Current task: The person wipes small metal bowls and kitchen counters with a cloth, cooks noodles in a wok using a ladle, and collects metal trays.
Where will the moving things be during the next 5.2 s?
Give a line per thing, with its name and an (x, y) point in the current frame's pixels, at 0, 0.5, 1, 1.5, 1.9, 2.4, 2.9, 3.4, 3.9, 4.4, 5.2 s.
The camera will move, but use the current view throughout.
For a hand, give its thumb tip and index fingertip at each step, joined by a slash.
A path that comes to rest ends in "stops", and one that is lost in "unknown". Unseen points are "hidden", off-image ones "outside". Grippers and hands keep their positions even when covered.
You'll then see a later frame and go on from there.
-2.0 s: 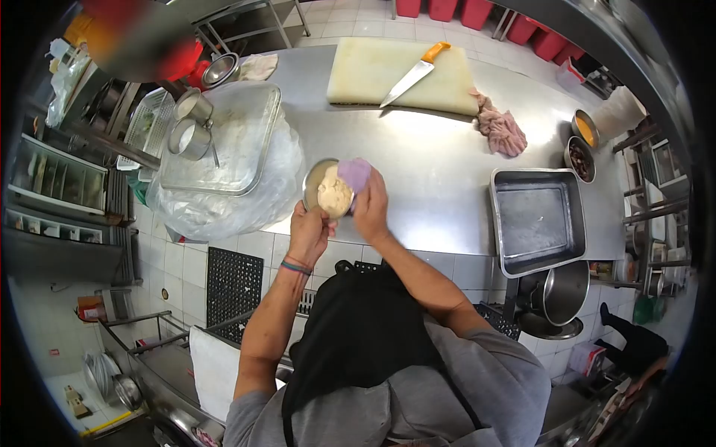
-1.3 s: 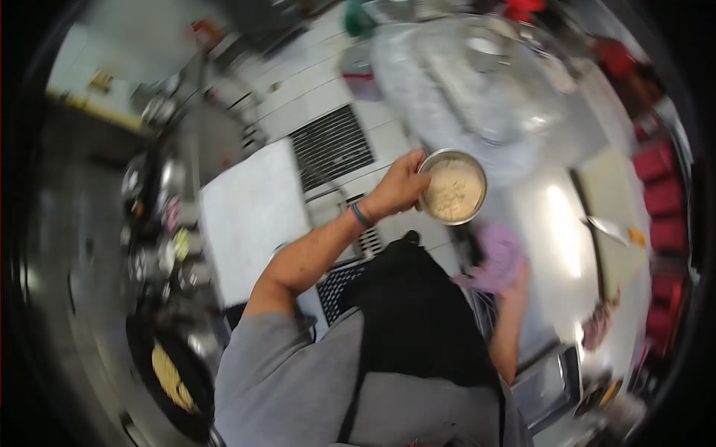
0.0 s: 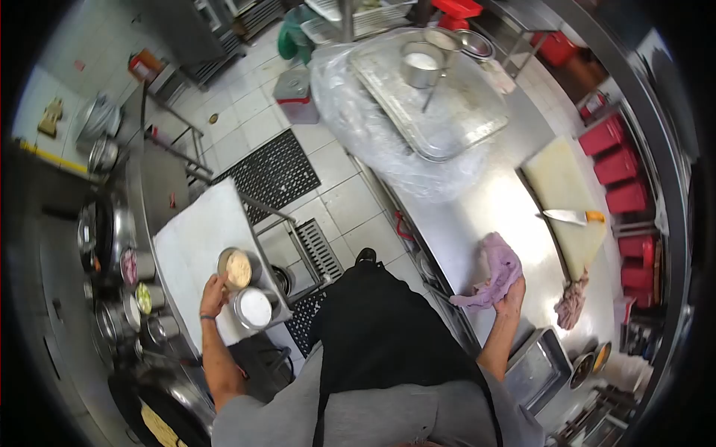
metal bowl with white powder: (422, 65) (422, 65) (431, 69) (473, 219) (475, 238) (470, 223) (473, 234) (474, 231) (474, 232) (472, 239) (472, 239)
purple cloth: (496, 272) (515, 289) (517, 289) (519, 287) (520, 289) (519, 287) (520, 288) (519, 287) (520, 288) (516, 302) (511, 314)
left hand: (223, 274)/(225, 279) (342, 112)/(342, 121) (419, 62)/(416, 57) (456, 206)/(456, 192) (461, 228)/(459, 226) (458, 224)/(454, 225) (458, 225)/(457, 223) (457, 228)/(457, 227) (458, 230)/(461, 225) (477, 230)/(469, 215) (531, 293)/(525, 295)
right hand: (512, 262)/(505, 253) (504, 292)/(511, 288) (504, 293)/(511, 289) (504, 291)/(512, 287) (504, 293)/(512, 287) (505, 291)/(512, 286) (505, 292)/(512, 286) (504, 293)/(510, 288) (502, 293)/(510, 287) (534, 302)/(529, 302) (518, 339)/(512, 330)

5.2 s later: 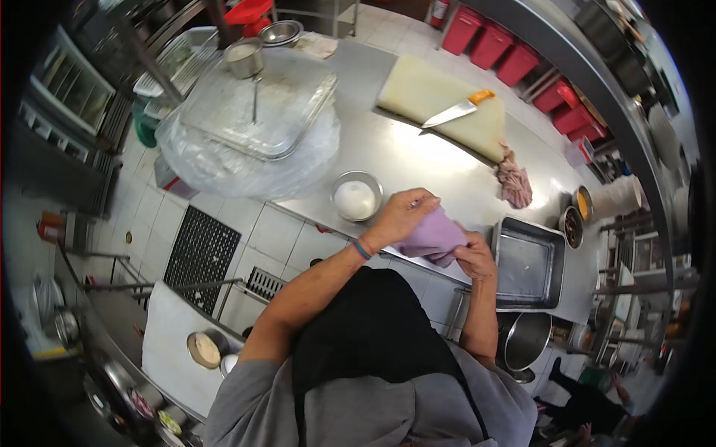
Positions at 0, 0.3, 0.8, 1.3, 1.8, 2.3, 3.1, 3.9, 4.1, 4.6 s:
metal bowl with white powder: (356, 197) (356, 197) (356, 202) (362, 199) (362, 187) (360, 187) (361, 191) (369, 187) (359, 190) (364, 184)
purple cloth: (433, 235) (446, 216) (397, 200) (390, 210) (388, 231) (399, 198) (401, 219) (396, 227) (410, 230) (403, 215)
left hand: (437, 204)/(435, 209) (375, 219)/(371, 230) (342, 184)/(344, 181) (348, 184)/(353, 181) (343, 181)/(345, 175) (348, 169)/(348, 168) (340, 187)/(336, 186) (351, 181)/(350, 184) (341, 189)/(337, 194) (348, 166)/(347, 168)
right hand: (457, 252)/(447, 247) (455, 197)/(441, 189) (398, 191)/(392, 189) (391, 207)/(384, 202) (389, 214)/(373, 211) (392, 180)/(382, 175) (412, 190)/(404, 185) (402, 212)/(383, 207) (427, 201)/(412, 192) (392, 202)/(388, 191)

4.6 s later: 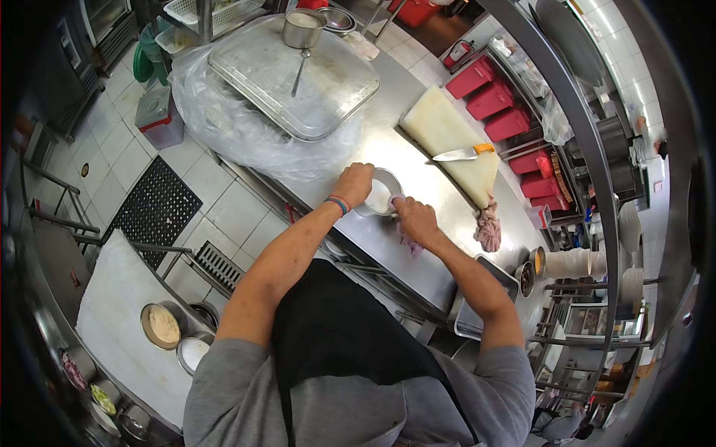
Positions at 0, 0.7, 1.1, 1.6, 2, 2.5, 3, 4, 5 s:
metal bowl with white powder: (379, 193) (379, 193) (379, 193) (396, 198) (399, 227) (310, 219) (117, 297) (131, 291) (131, 291)
metal bowl with white powder: (303, 28) (303, 28) (303, 28) (303, 28) (303, 28) (303, 28) (303, 28) (303, 28) (350, 77)
purple cloth: (407, 232) (401, 237) (410, 234) (426, 225) (427, 202) (352, 244) (405, 231) (426, 240) (429, 236)
left hand: (371, 172)/(368, 174) (393, 254)/(395, 258) (381, 169)/(380, 157) (380, 202)/(377, 199) (377, 225)/(376, 218) (286, 221)/(286, 216) (113, 314)/(110, 313) (97, 192)/(102, 202) (332, 76)/(330, 72)
right hand: (400, 217)/(400, 207) (397, 248)/(406, 226) (390, 247)/(403, 240) (408, 228)/(417, 223) (419, 198)/(404, 194) (350, 219)/(330, 225) (417, 209)/(401, 206) (416, 243)/(423, 243) (418, 243)/(422, 245)

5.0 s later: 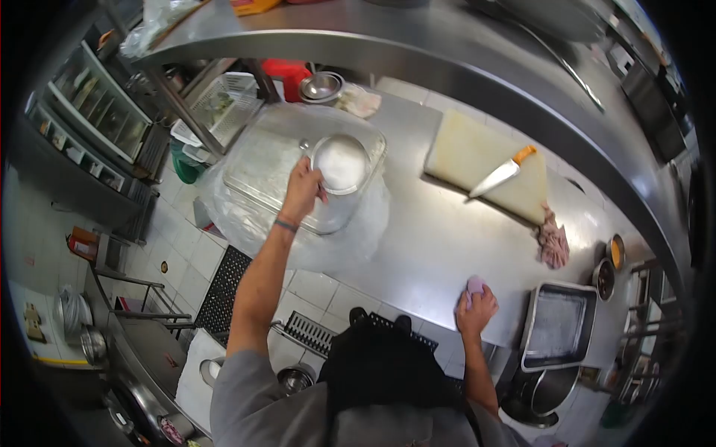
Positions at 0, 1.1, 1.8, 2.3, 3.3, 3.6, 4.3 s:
metal bowl with white powder: (340, 164) (427, 264) stops
left hand: (320, 174)/(318, 169) (412, 276)/(406, 274) (411, 278)/(411, 272) (413, 275)/(412, 268) (431, 296)/(426, 300) (413, 269)/(408, 263) (414, 275)/(412, 271)
right hand: (467, 295)/(473, 296) (496, 283)/(501, 281) (445, 287)/(451, 267) (446, 283)/(451, 262) (458, 267)/(457, 259) (442, 285)/(446, 269) (446, 281)/(452, 262)

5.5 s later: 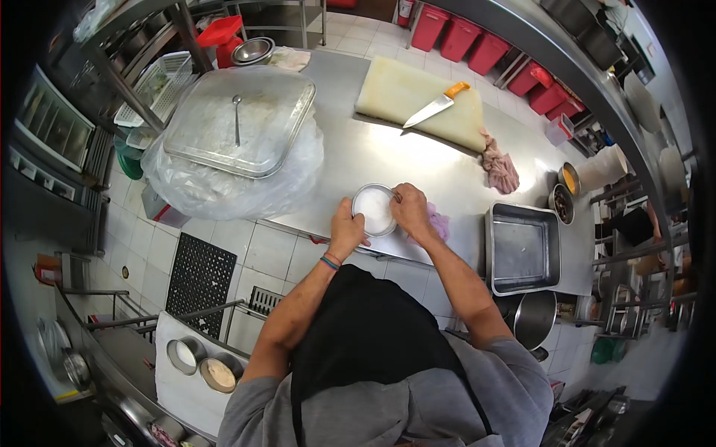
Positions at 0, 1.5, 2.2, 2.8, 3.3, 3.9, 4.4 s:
left hand: (360, 214)/(356, 211) (354, 202)/(357, 189) (359, 208)/(368, 198) (368, 225)/(368, 207) (363, 215)/(372, 203) (356, 204)/(366, 196) (350, 194)/(357, 182)
right hand: (396, 197)/(393, 191) (386, 185)/(391, 186) stops

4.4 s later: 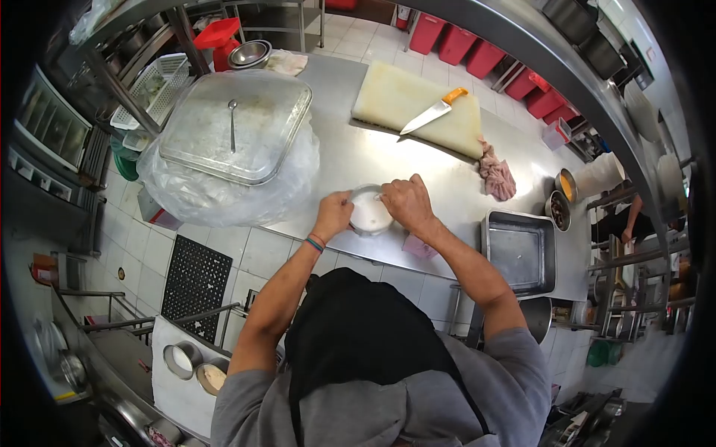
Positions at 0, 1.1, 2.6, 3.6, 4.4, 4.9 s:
purple cloth: (418, 246) (442, 255) (417, 236) (395, 242) (400, 238) (393, 251)
left hand: (345, 203)/(353, 190) (441, 249)/(438, 252) (369, 223)/(361, 228) (348, 198)/(350, 194) (359, 189)/(357, 185) (363, 191)/(363, 194)
right hand: (383, 198)/(389, 197) (439, 256)/(444, 236) (425, 199)/(423, 194) (395, 212)/(384, 210) (413, 202)/(402, 197) (403, 228)/(393, 220)

